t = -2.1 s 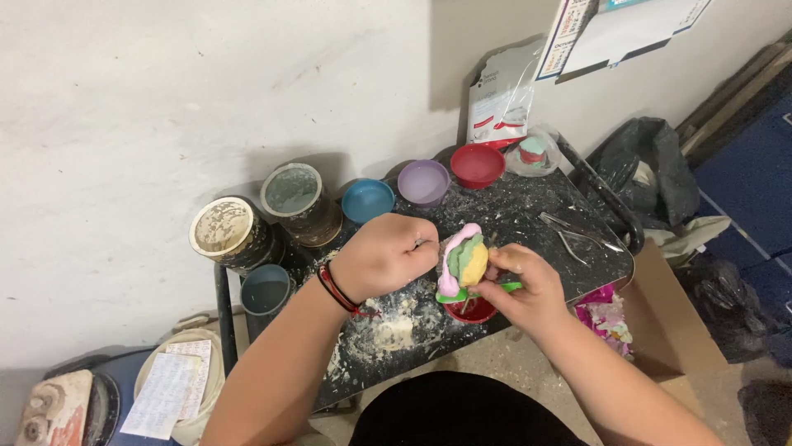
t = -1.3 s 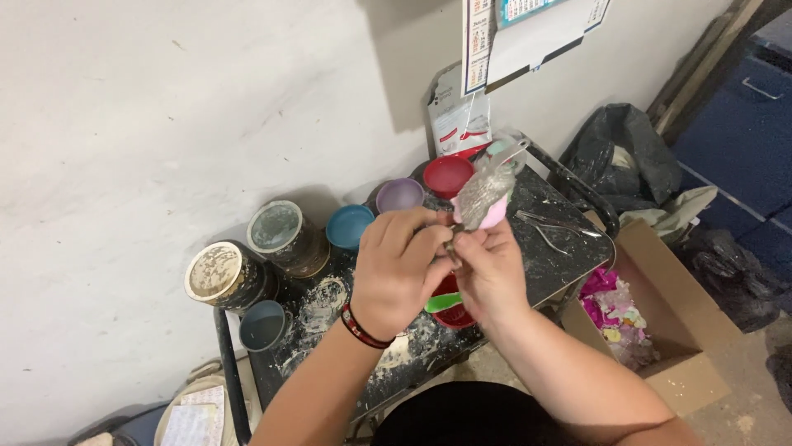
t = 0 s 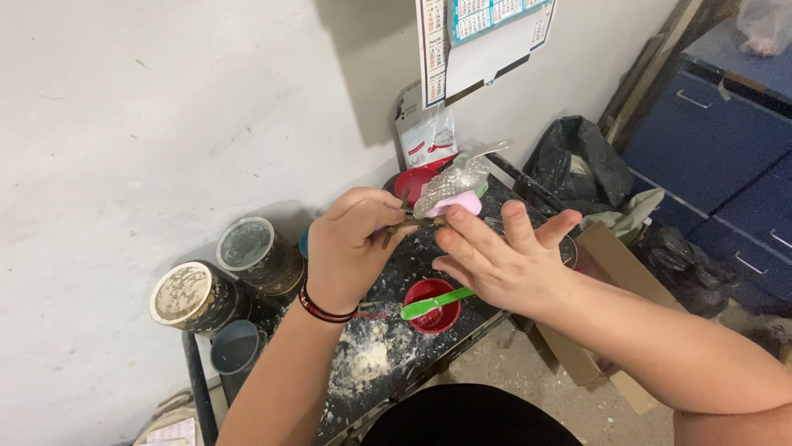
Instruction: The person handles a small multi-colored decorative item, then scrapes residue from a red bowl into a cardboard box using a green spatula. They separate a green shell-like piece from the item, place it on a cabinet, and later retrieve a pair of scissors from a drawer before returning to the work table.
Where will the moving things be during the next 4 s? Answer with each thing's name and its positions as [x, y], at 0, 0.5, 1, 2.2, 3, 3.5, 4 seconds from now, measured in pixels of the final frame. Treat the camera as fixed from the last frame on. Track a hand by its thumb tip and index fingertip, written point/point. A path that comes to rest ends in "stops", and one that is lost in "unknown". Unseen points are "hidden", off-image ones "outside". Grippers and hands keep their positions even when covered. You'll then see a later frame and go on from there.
dental model with metal tray and pink paste: [448, 195] [449, 221] [441, 217] [426, 217] [419, 214] [434, 211] [407, 207]
left hand: [414, 218]/[405, 208] [427, 235]/[411, 227] [416, 232]/[401, 225] [408, 231]/[393, 230] [418, 223]/[388, 234] [393, 217]/[399, 223] [408, 226]/[385, 225]
right hand: [444, 257]/[437, 230] [474, 280]/[458, 263] [460, 274]/[442, 263] [502, 298]/[484, 209] [499, 320]/[545, 202] [420, 306]/[490, 227] [508, 259]/[573, 189]

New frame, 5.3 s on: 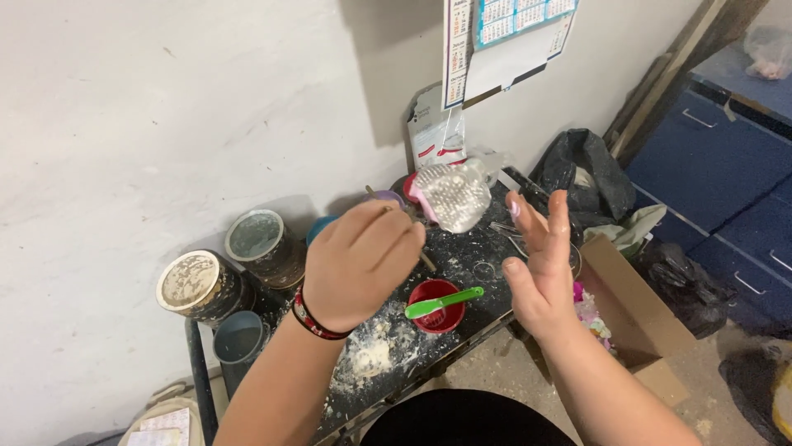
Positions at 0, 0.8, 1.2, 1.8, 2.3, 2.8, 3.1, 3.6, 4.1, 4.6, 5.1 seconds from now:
dental model with metal tray and pink paste: [450, 197] [338, 256] [308, 318] stops
left hand: [426, 223]/[419, 232] [323, 282]/[325, 305] [302, 352]/[311, 348] [317, 342]/[317, 346] [369, 339]/[367, 339] [455, 326]/[446, 271] [459, 329]/[446, 270] [458, 325]/[446, 267] [460, 327]/[446, 269] [468, 336]/[440, 265] [426, 333]/[364, 281]
right hand: [510, 259]/[560, 194] [494, 291]/[497, 243] [478, 305]/[474, 264] [479, 330]/[463, 310] [478, 344]/[471, 353] [498, 355]/[489, 355] [504, 353]/[497, 355] [493, 354]/[483, 358] [483, 357]/[476, 358] [493, 319]/[465, 302] [483, 313]/[488, 325]

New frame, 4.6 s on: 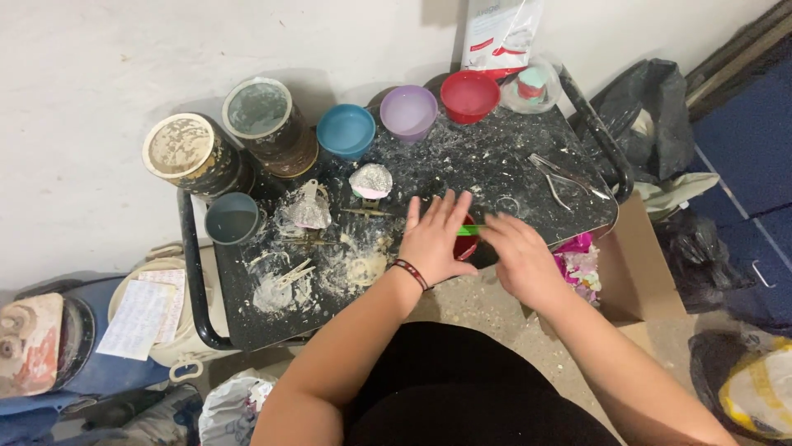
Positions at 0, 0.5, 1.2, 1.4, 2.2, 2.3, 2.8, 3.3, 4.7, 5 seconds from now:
red mixing bowl: [464, 238] [464, 238] [464, 238] [464, 238] [464, 238] [464, 238] [451, 230] [491, 239] outside outside
green spatula: [470, 230] [474, 228] [490, 263] [524, 252] [516, 268] [525, 250] [493, 206] [523, 223] outside outside
left hand: [474, 270]/[465, 189] [434, 261]/[376, 188] [465, 254]/[461, 193] [472, 267]/[463, 195] [471, 253]/[462, 189] [476, 260]/[462, 189] [445, 261]/[425, 214] [465, 200]/[494, 204] [778, 286]/outside outside
right hand: [505, 258]/[481, 235] [497, 251]/[498, 264] [536, 293]/[516, 269] [546, 277]/[537, 262] [536, 271]/[537, 283] [545, 265]/[541, 279] [491, 228]/[482, 227] [517, 257]/[524, 245] [776, 369]/[772, 339] [777, 338]/[781, 308]

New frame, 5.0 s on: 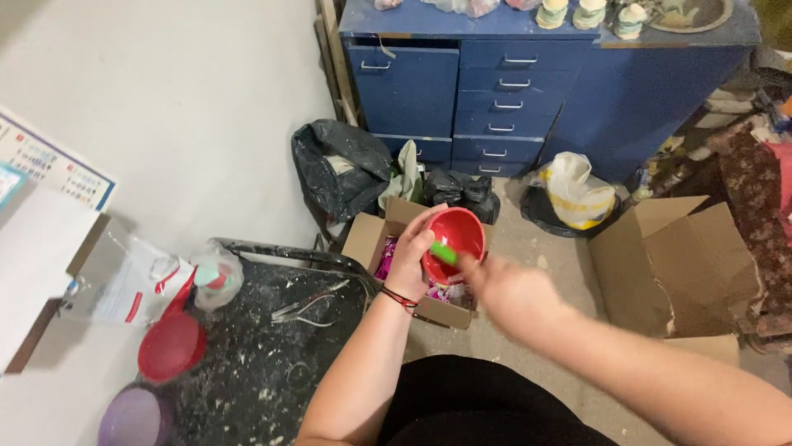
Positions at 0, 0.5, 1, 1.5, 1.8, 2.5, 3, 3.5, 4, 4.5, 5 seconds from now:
red mixing bowl: [453, 244] [424, 236] [431, 202] [435, 166] [447, 149] [428, 162] [422, 162] [372, 196] [396, 214] [395, 217] [425, 225]
green spatula: [447, 255] [432, 232] [442, 204] [453, 200] [449, 204] [477, 182] [436, 220] [456, 204] [446, 194] [444, 238] [441, 227]
left hand: [438, 237]/[447, 213] [421, 229]/[420, 202] [432, 197]/[423, 173] [437, 166]/[426, 145] [433, 165]/[429, 131] [428, 154]/[413, 146] [416, 165]/[401, 146] [344, 197]/[348, 190] [354, 205]/[370, 193] [349, 200]/[375, 191] [410, 201]/[417, 203]
right hand: [491, 285]/[473, 264] [469, 265]/[455, 243] [482, 229]/[465, 210] [476, 217]/[469, 197] [470, 220]/[457, 223] [512, 178]/[495, 164] [456, 235]/[446, 238] [483, 211]/[476, 202] [464, 201]/[452, 185] [467, 233]/[454, 224] [471, 209]/[458, 206]

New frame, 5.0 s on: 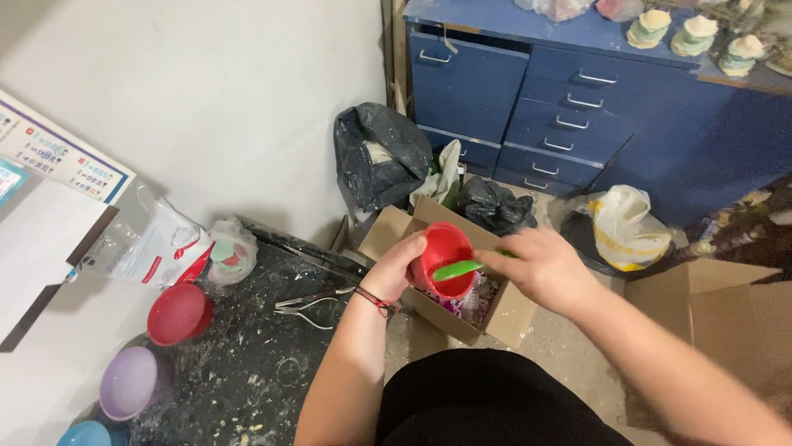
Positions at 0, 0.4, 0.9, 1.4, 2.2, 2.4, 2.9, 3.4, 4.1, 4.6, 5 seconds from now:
red mixing bowl: [443, 260] [469, 264] [477, 257] [469, 248] [471, 255] [460, 254] [445, 241] [453, 238] [439, 211] [404, 332] [340, 384]
green spatula: [459, 269] [486, 240] [482, 230] [512, 254] [491, 256] [510, 268] [471, 271] [483, 247] [499, 238] [492, 254] [369, 313]
left hand: [433, 232]/[442, 230] [477, 250]/[479, 236] [437, 206]/[478, 224] [452, 214]/[469, 214] [462, 228]/[468, 223] [453, 229]/[455, 223] [449, 232]/[437, 207] [431, 215]/[439, 210] [457, 225]/[434, 196] [374, 330]/[376, 314] [326, 402]/[321, 379]
right hand: [495, 258]/[482, 251] [513, 241]/[504, 230] [507, 259]/[498, 237] [534, 270]/[519, 257] [517, 265]/[514, 274] [532, 276]/[529, 282] [482, 290]/[486, 280] [512, 259]/[506, 240] [523, 246]/[517, 235] [510, 265]/[515, 259] [387, 353]/[380, 347]

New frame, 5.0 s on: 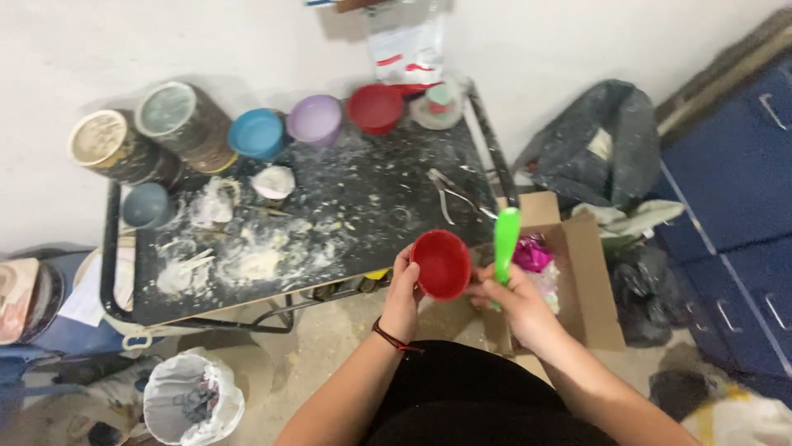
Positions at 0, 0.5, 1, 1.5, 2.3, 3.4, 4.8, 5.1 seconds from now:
dental model with metal tray and pale pink paste: [272, 183] [272, 183] [272, 183] [272, 183] [272, 183] [272, 183] [280, 242] [300, 253]
red mixing bowl: [441, 264] [380, 209] [373, 198] stops
green spatula: [505, 245] [381, 180] [377, 192] stops
left hand: [418, 264]/[423, 248] [368, 229]/[367, 209] [326, 237]/[335, 220] [280, 263]/[288, 255] [277, 245]/[270, 250] [269, 217]/[264, 184] [216, 284]/[245, 204] [250, 253]/[270, 219]
right hand: [483, 284]/[481, 275] [407, 206]/[405, 181] [412, 242]/[416, 234] [498, 332]/[498, 342] [434, 329]/[453, 343] [420, 333]/[433, 339] [258, 277]/[282, 273] [287, 290]/[306, 285]

